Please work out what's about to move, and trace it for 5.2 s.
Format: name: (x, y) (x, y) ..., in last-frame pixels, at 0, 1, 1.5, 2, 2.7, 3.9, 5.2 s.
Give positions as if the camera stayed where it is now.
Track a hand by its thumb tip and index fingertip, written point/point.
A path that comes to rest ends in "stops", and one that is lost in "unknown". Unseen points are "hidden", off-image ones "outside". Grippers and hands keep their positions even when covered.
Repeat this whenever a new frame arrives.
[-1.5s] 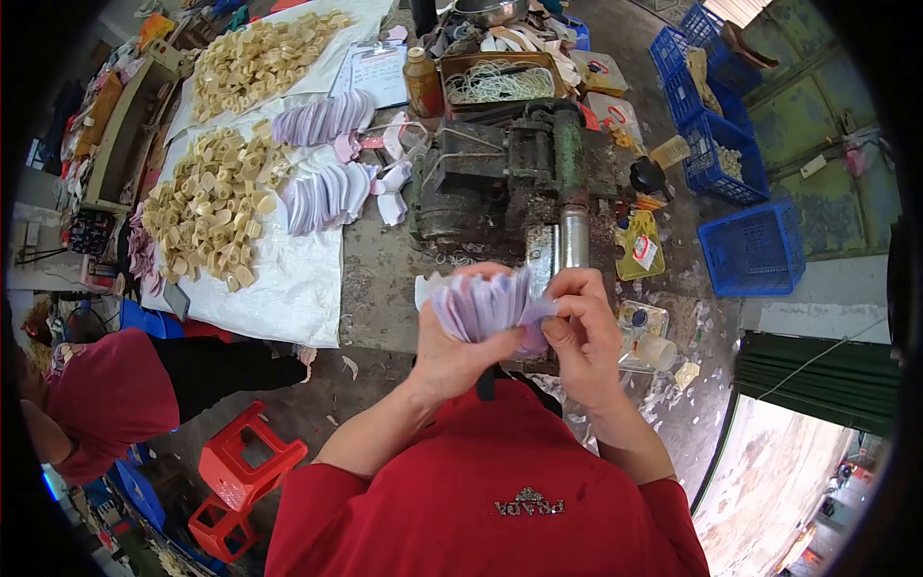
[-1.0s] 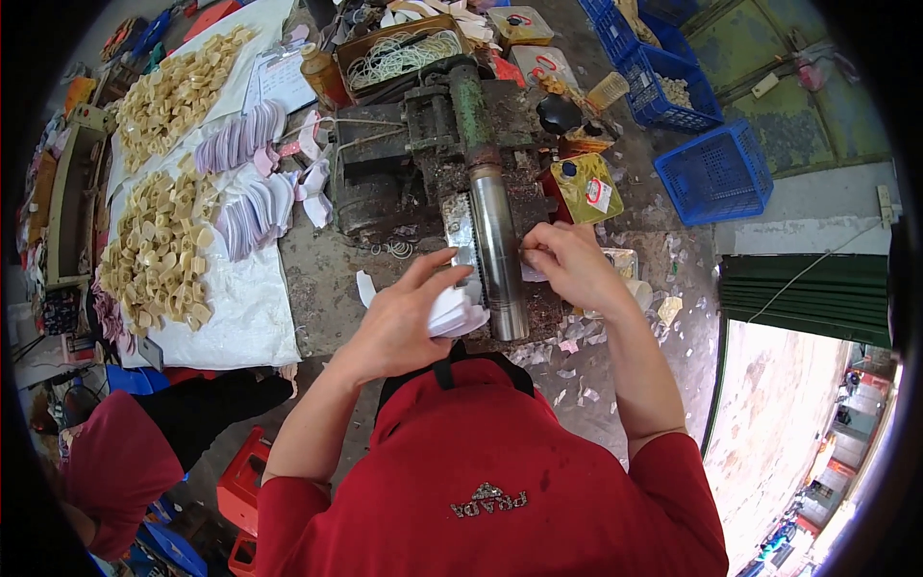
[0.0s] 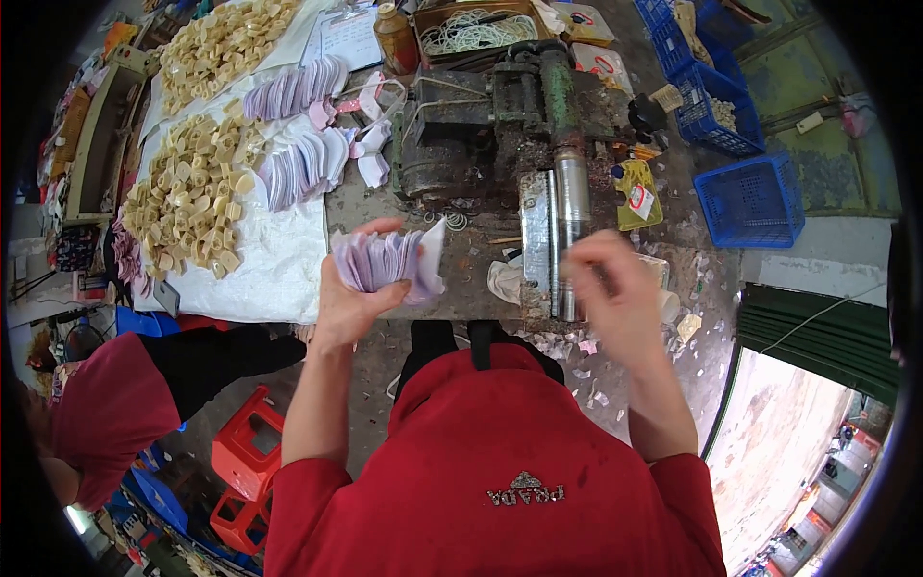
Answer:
stack of lilac curved fabric pieces: (387, 263) (524, 282) (382, 278) (403, 260) (461, 265) (507, 293) (444, 262)
curved lilac fabric piece: (397, 235) (409, 267) stops
curved pink and white fabric piece: hidden (592, 259) (369, 230) hidden hidden (387, 261) (387, 261)
left hand: (414, 291)/(406, 237) (510, 308)/(533, 248) (371, 295)/(379, 258) (426, 282)/(411, 229) (496, 288)/(462, 226) (502, 328)/(525, 279) (489, 290)/(466, 225)
right hand: (564, 272)/(569, 261) (600, 227)/(603, 222) (617, 230)/(620, 217) (511, 277)/(520, 254) (524, 275)/(543, 271) (617, 228)/(622, 215) (502, 266)/(519, 264)

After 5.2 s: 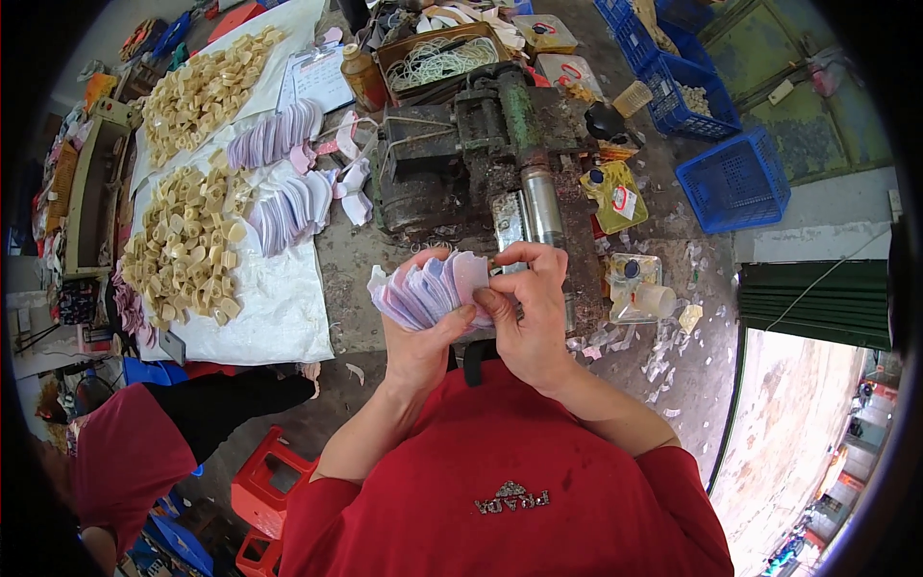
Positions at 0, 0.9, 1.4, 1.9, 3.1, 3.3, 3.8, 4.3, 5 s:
stack of lilac curved fabric pieces: (425, 291) (418, 292) (356, 304) (425, 286) (363, 337) (347, 299) (424, 288) (484, 298) (369, 316)
curved lilac fabric piece: (470, 281) (466, 270) hidden hidden (356, 299) (356, 299) (356, 299) (356, 299) hidden
curved pink and white fabric piece: hidden hidden hidden hidden hidden hidden (464, 282) (586, 258) (361, 278)
left hand: (469, 312)/(443, 254) (429, 319)/(427, 274) (359, 332)/(357, 295) (469, 306)/(438, 244) (350, 348)/(357, 322) (359, 328)/(355, 298) (469, 312)/(441, 247) (485, 316)/(490, 261) (357, 329)/(362, 298)
right hand: (479, 289)/(494, 285) (595, 235)/(599, 220) (607, 231)/(608, 224) (483, 293)/(492, 285) (604, 231)/(603, 218) (587, 243)/(587, 231) (479, 293)/(491, 284) (594, 248)/(593, 245) (604, 231)/(605, 222)

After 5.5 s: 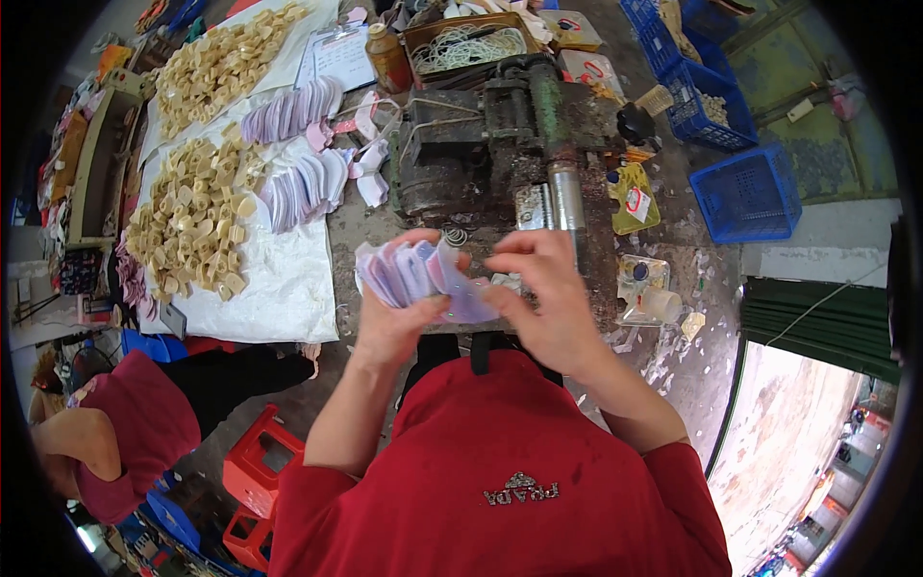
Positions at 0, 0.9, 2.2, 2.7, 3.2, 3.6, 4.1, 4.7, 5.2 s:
stack of lilac curved fabric pieces: (415, 276) (465, 267) (503, 298) (385, 275) (383, 276) (443, 285) (446, 268) (440, 279) (408, 311)
curved pale blue fabric piece: hidden (508, 258) (592, 262) (405, 241) hidden hidden hidden hidden hidden
curved pink and white fabric piece: hidden hidden hidden hidden (416, 276) (483, 282) (606, 232) (500, 267) hidden
left hand: (446, 302)/(427, 233) (509, 290)/(472, 220) (494, 317)/(513, 261) (389, 296)/(389, 260) (416, 303)/(404, 252) (493, 316)/(464, 241) (478, 295)/(462, 240) (447, 301)/(452, 254) (396, 327)/(410, 298)
right hand: (493, 290)/(498, 271) (515, 284)/(523, 276) (603, 253)/(602, 249) (621, 240)/(625, 223) (546, 286)/(552, 267) (493, 295)/(506, 285) (621, 237)/(626, 231) (614, 240)/(617, 224) (624, 237)/(628, 224)

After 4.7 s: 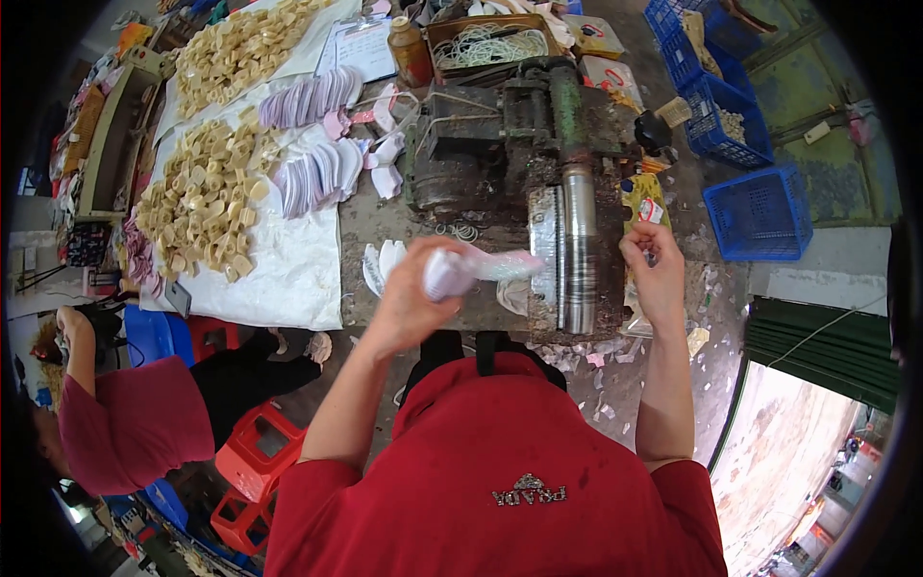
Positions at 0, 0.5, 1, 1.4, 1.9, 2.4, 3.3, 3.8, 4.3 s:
stack of lilac curved fabric pieces: (446, 274) (412, 305) (452, 279) (505, 289) (436, 267) (418, 284) (468, 277) (477, 274) (493, 280)
curved pale blue fabric piece: hidden hidden (493, 281) (618, 248) (491, 261) hidden hidden hidden hidden
curved pale blue fabric piece: hidden hidden hidden hidden hidden hidden (507, 266) (513, 262) (620, 257)
left hand: (451, 297)/(459, 250) (398, 321)/(414, 292) (495, 309)/(478, 233) (507, 303)/(515, 248) (454, 294)/(458, 253) (422, 311)/(428, 279) (517, 305)/(487, 237) (523, 301)/(494, 235) (502, 301)/(510, 250)
right hand: (622, 246)/(626, 230) (633, 243)/(637, 231) (506, 287)/(514, 276) (630, 245)/(633, 242) (618, 245)/(624, 233) (612, 246)/(621, 233) (517, 293)/(524, 290) (522, 280)/(532, 271) (637, 257)/(639, 255)

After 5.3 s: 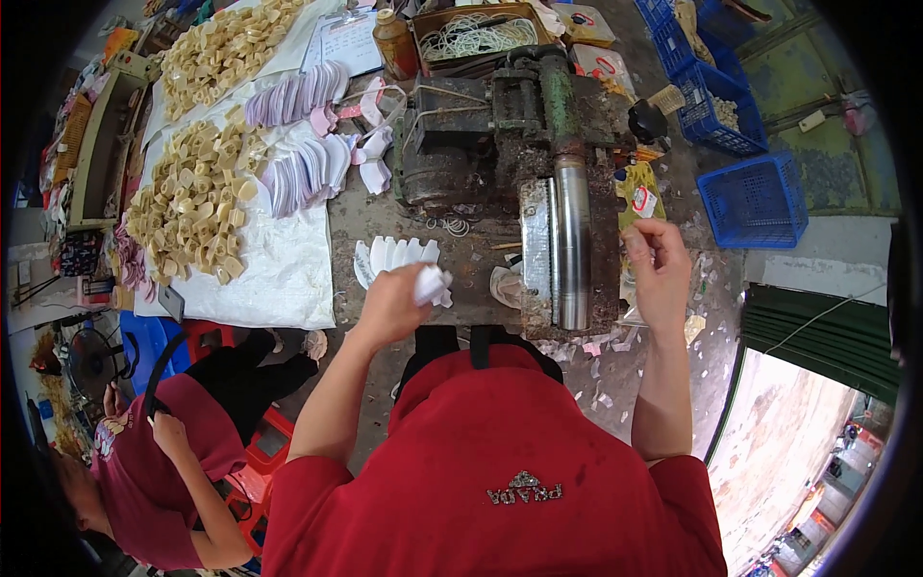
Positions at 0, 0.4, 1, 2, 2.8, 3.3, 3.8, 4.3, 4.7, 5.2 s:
stack of lilac curved fabric pieces: (430, 284) (453, 277) (528, 297) (420, 270) (531, 300) (399, 270) (413, 270) (432, 253) (532, 288) (405, 298)
curved pink and lilac fabric piece: hidden (490, 267) (600, 260) hidden hidden hidden hidden hidden hidden hidden
curved pink and white fabric piece: hidden hidden hidden hidden (601, 264) (416, 240) hidden hidden hidden hidden
curved pink and lilac fabric piece: hidden hidden hidden hidden hidden hidden hidden (591, 228) (596, 262) (399, 260)
left hand: (425, 308)/(434, 274) (500, 310)/(480, 224) (516, 312)/(537, 259) (436, 299)/(439, 258) (523, 316)/(543, 265) (395, 284)/(399, 250) (448, 294)/(440, 248) (476, 268)/(451, 221) (518, 310)/(534, 255) (387, 308)/(406, 284)
right hand: (623, 236)/(628, 228) (498, 288)/(509, 274) (611, 252)/(611, 251) (583, 251)/(587, 243) (610, 254)/(611, 254) (616, 227)/(622, 218) (530, 278)/(537, 261) (597, 240)/(604, 235) (592, 246)/(594, 241) (610, 226)/(613, 216)

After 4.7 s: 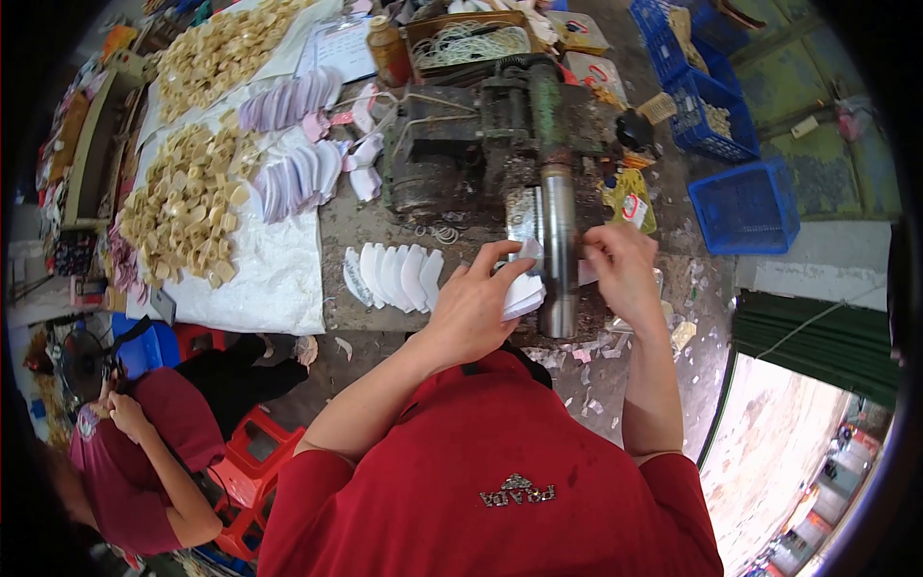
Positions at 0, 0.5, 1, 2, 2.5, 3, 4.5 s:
stack of lilac curved fabric pieces: (522, 296) (397, 303) (431, 279) (439, 273) (374, 282) (448, 275) (409, 281)
curved pink and lilac fabric piece: (586, 271) (392, 265) hidden hidden hidden hidden hidden
curved pink and white fabric piece: hidden hidden (466, 270) (494, 266) hidden hidden hidden
left hand: (508, 317)/(524, 263) (379, 313)/(397, 290) (476, 304)/(462, 230) (447, 292)/(454, 248) (377, 308)/(386, 271) (489, 291)/(465, 227) (435, 298)/(424, 233)
right hand: (583, 255)/(584, 250) (600, 236)/(604, 226) (475, 290)/(485, 276) (610, 240)/(615, 226) (597, 241)/(602, 231) (506, 280)/(518, 274) (494, 294)/(498, 270)

